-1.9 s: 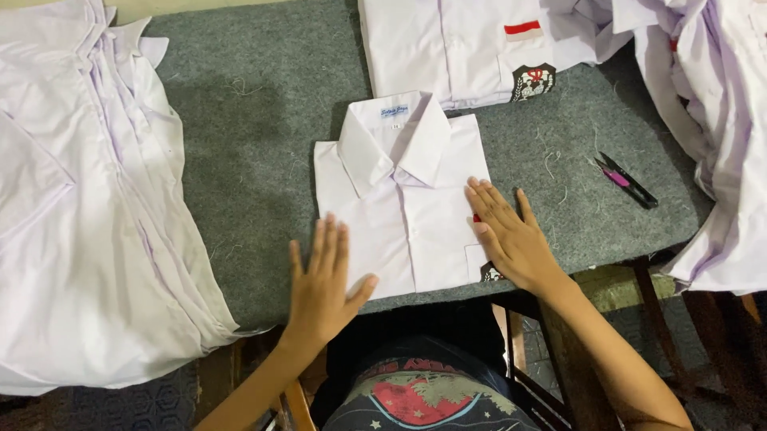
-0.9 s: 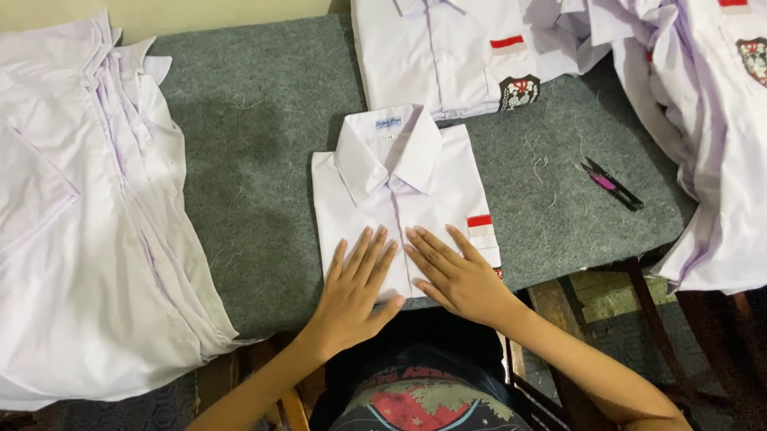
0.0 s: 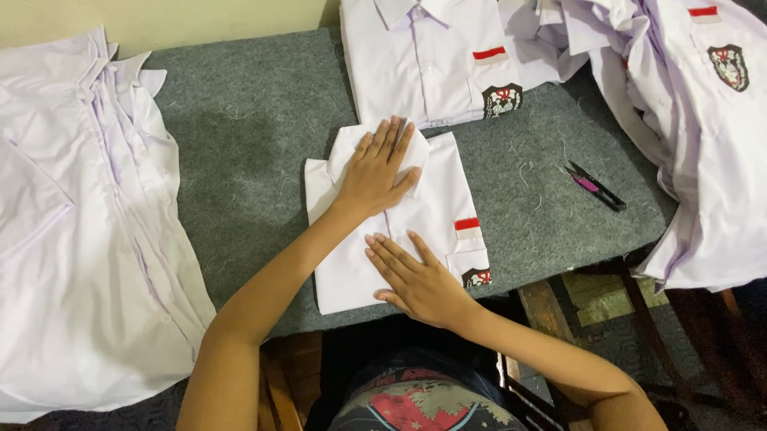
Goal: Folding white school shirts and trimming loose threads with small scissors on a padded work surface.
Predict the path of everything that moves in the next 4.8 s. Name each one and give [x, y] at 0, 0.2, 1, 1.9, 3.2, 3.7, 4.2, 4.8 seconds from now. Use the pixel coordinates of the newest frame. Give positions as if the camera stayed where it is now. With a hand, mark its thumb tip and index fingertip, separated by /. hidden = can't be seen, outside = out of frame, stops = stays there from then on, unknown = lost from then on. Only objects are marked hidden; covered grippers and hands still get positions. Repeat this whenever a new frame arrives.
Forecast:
folded white school shirt: [391, 223] [391, 223] [391, 223] [390, 217] [402, 187] [431, 38] [427, 39] [426, 44]
left hand: [418, 172]/[411, 127] [413, 168]/[415, 127] [313, 236]/[290, 205] [317, 218]/[307, 204] [323, 176]/[328, 177] [353, 16]/[358, 28] [359, 30]/[357, 33] [401, 8]/outside
right hand: [375, 297]/[365, 251] [377, 284]/[366, 247] [415, 241]/[416, 205] [461, 202]/[463, 189] [478, 156]/[475, 152] outside [497, 3]/outside outside

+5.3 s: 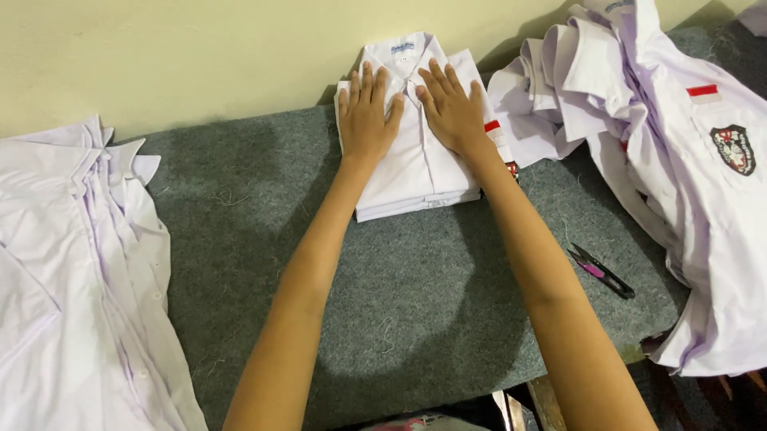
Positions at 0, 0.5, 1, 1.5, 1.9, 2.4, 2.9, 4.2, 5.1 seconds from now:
unbuttoned white short-sleeved shirt: [66, 299] [66, 299] [66, 299] [66, 299] [66, 299] [124, 319] [113, 319] [439, 323] [426, 316]
left hand: [399, 97]/[381, 67] [401, 119]/[370, 83] [395, 187]/[378, 152] [351, 327]/[350, 293] [146, 328]/[139, 315] outside outside [446, 383]/[471, 364] [327, 280]/[289, 231]
right hand: [420, 88]/[421, 70] [435, 102]/[446, 71] [463, 154]/[460, 128] [400, 307]/[393, 281] [244, 275]/[243, 273] [102, 274]/[127, 261] [93, 263]/[102, 253] [377, 289]/[381, 271] [406, 283]/[389, 300]

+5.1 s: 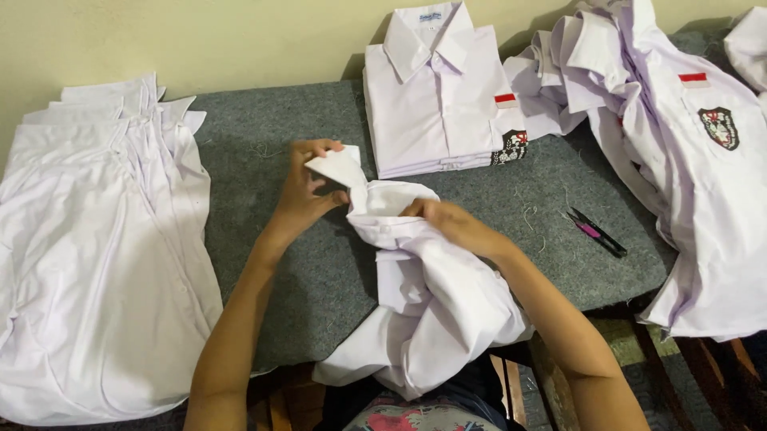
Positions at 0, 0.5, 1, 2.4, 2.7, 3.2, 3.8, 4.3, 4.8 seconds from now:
unbuttoned white short-sleeved shirt: [431, 281] [432, 278] [423, 263] [396, 264] [396, 265] [409, 251] [417, 250] [408, 248] [406, 252]
left hand: [354, 201]/[324, 159] [392, 189]/[374, 133] [346, 146]/[328, 142] [352, 224]/[302, 185] [335, 238]/[306, 169] [264, 206]/[258, 190] [370, 151]/[328, 131] [260, 151]/[266, 151] [265, 157]/[260, 160]
right hand: [423, 203]/[406, 224] [390, 181]/[387, 126] [449, 182]/[419, 197] [427, 190]/[442, 171] [453, 175]/[452, 185] [516, 169]/[520, 175] [509, 165]/[508, 161] [543, 158]/[535, 164] [507, 158]/[510, 149]

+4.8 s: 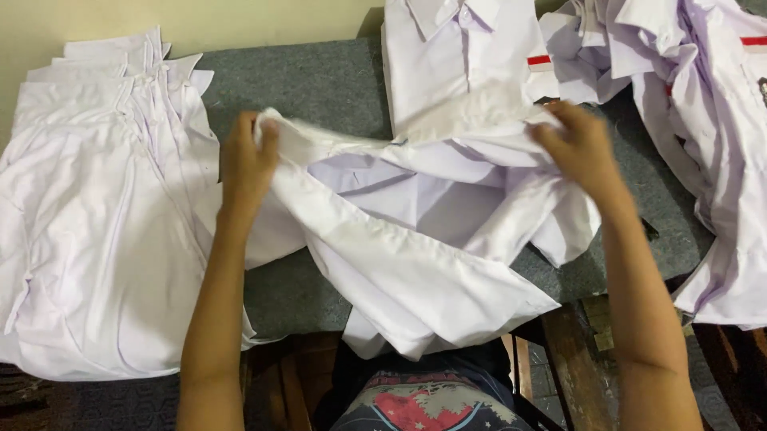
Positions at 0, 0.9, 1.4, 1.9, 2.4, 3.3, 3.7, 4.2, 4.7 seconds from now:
unbuttoned white short-sleeved shirt: [417, 227] [415, 237] [417, 241] [418, 227] [416, 226] [414, 229] [417, 246] stops
left hand: [270, 121]/[265, 125] [294, 289]/[294, 288] [248, 215]/[270, 228] [289, 127]/[285, 142] [313, 133]/[306, 136] [365, 260]/[344, 267] [385, 243]/[379, 242] [405, 222]/[398, 172] [407, 184]/[420, 145]
right hand: [531, 129]/[536, 119] [597, 192]/[574, 196] [586, 186]/[588, 155] [530, 115]/[538, 113] [529, 114]/[543, 120] [440, 260]/[448, 266] [432, 241]/[432, 235] [425, 227]/[421, 188] [412, 189]/[419, 165]

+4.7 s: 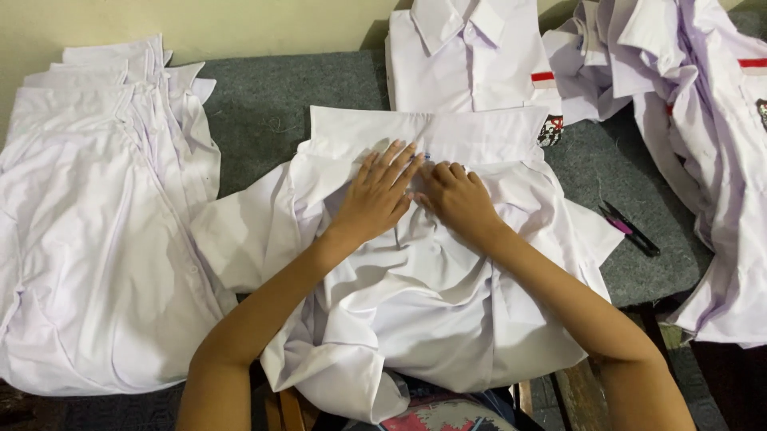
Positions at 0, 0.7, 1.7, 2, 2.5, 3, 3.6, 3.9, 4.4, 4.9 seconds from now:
unbuttoned white short-sleeved shirt: [419, 261] [419, 261] [419, 261] [419, 261] [415, 258] [418, 252] stops
left hand: [411, 194]/[425, 156] [403, 198]/[407, 159] [362, 190]/[370, 157] [362, 189]/[371, 157] [292, 149]/[302, 130] [285, 154]/[293, 149] [281, 138]/[287, 144] [274, 136]/[283, 141] [283, 137]/[285, 141] [363, 200]/[374, 181]
right hand: [416, 199]/[423, 175] [439, 212]/[432, 201] [451, 177]/[455, 177] [565, 133]/[563, 144] [541, 140]/[541, 149] [543, 133]/[544, 138] [546, 121]/[547, 125] [543, 127]/[546, 131] [541, 128]/[544, 135] [531, 133]/[544, 134]

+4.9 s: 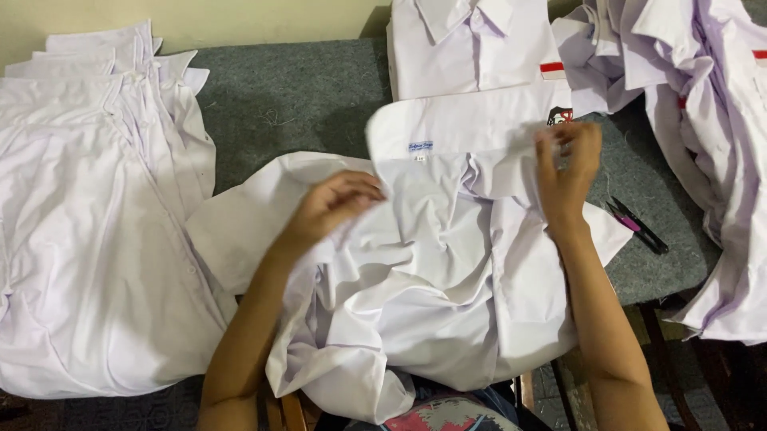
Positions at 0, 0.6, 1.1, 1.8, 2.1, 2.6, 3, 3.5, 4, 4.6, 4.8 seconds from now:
unbuttoned white short-sleeved shirt: [422, 254] [423, 265] [422, 258] [433, 243] [433, 243] [435, 259] [426, 259] [422, 253] stops
black and pink thread snips: [636, 226] [636, 226] [636, 226] [629, 217] [631, 226] [584, 193] [461, 180] [451, 161] [461, 157] stops
left hand: [367, 204]/[377, 184] [413, 219]/[426, 201] [447, 200]/[449, 178] [532, 283]/[566, 271] [528, 284]/[556, 271] [416, 220]/[429, 202] [408, 158]/[397, 143] [400, 160]/[417, 139] [392, 172]/[390, 169] [399, 181]/[396, 178] [399, 180]/[397, 178]
right hand: [538, 131]/[552, 133] [425, 226]/[428, 227] [439, 201]/[443, 199] [620, 228]/[636, 211] [622, 234]/[634, 220] [582, 206]/[588, 180] [433, 198]/[451, 182] [410, 182]/[441, 175] [424, 169]/[447, 170] [429, 172]/[448, 171] [440, 177]/[455, 169]

